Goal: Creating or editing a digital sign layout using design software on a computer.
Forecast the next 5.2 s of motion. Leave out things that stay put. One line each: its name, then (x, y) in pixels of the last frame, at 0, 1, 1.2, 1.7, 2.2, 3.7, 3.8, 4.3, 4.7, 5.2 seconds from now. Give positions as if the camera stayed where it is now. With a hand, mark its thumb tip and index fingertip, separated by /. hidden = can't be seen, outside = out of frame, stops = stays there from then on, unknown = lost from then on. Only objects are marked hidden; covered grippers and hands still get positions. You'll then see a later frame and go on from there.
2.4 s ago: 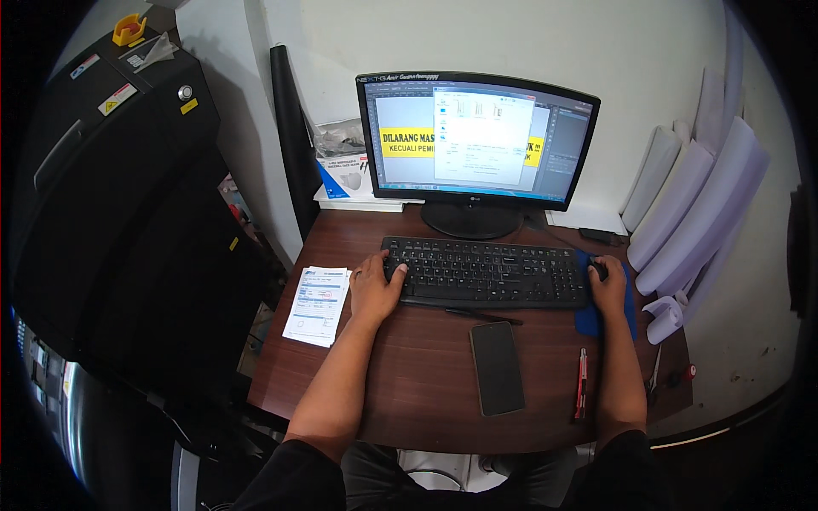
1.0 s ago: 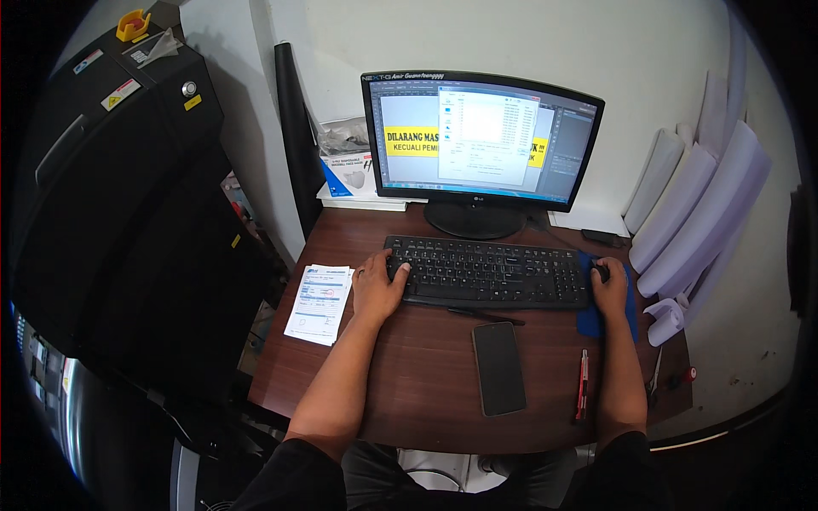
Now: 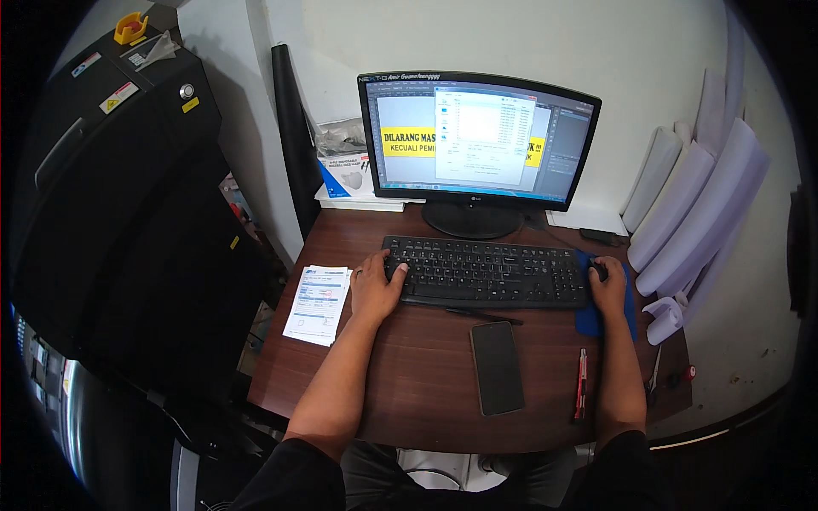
right hand: (593, 271)/(599, 262) (595, 271)/(600, 261) (595, 270)/(600, 261) (597, 269)/(603, 256) (450, 280)/(446, 272) (474, 275)/(460, 255) (455, 272)/(439, 253) (481, 285)/(460, 266) (475, 287)/(460, 264) (539, 277)/(535, 254)

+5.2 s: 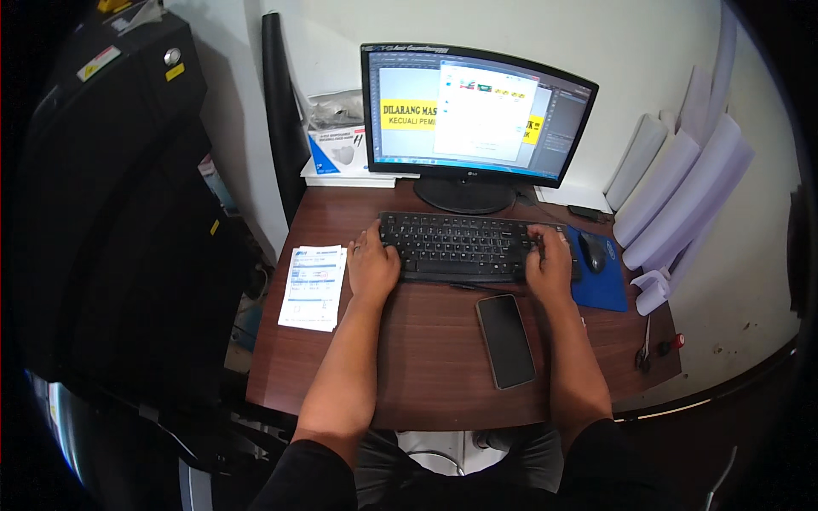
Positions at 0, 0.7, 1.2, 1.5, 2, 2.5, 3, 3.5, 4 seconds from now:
right hand: (537, 251)/(533, 228) (509, 261)/(500, 250) (507, 265)/(496, 253) (505, 264)/(495, 254) (585, 235)/(587, 224) (582, 247)/(592, 232) (583, 249)/(588, 238) stops

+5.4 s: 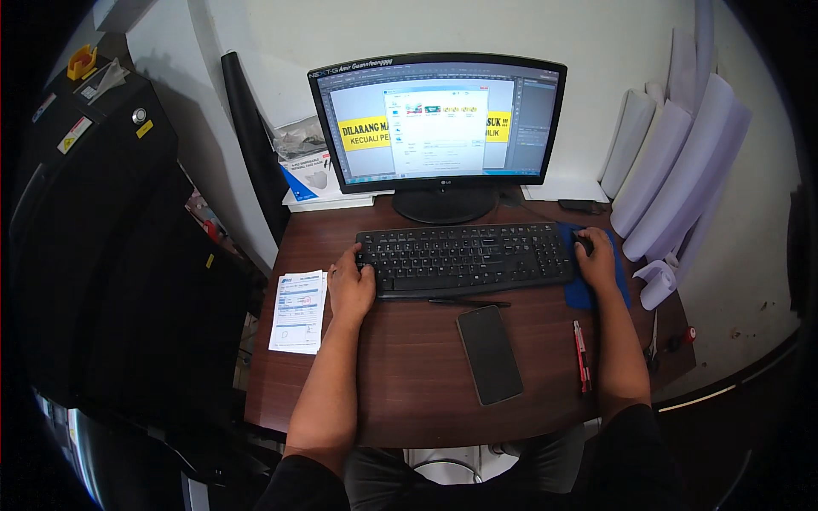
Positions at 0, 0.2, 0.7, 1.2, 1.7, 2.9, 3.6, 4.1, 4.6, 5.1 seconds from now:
red utility knife: (582, 358) (582, 358) (582, 358) (582, 358) (582, 358) (575, 340) (577, 355) stops
right hand: (579, 245)/(583, 234) (578, 245)/(583, 233) (581, 246)/(585, 232) (582, 244)/(587, 232) (535, 260)/(534, 251) (569, 246)/(565, 231) (571, 258)/(564, 251) (571, 269)/(560, 259) (574, 269)/(559, 259) (493, 258)/(479, 242)

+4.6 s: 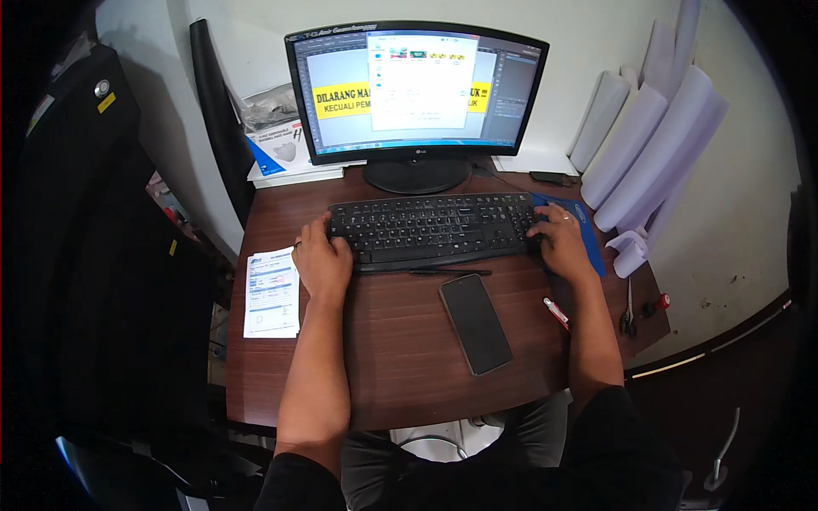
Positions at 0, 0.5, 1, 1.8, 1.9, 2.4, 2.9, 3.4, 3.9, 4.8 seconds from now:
left hand: (335, 240)/(329, 214) (338, 244)/(331, 210) (338, 243)/(334, 216) (365, 241)/(363, 239) (364, 238)/(362, 233) (360, 238)/(358, 226) unknown
right hand: (549, 238)/(534, 228) (471, 227)/(456, 211) (491, 222)/(483, 199) (571, 206)/(578, 199) (564, 206)/(573, 198) (553, 214)/(556, 202) stops

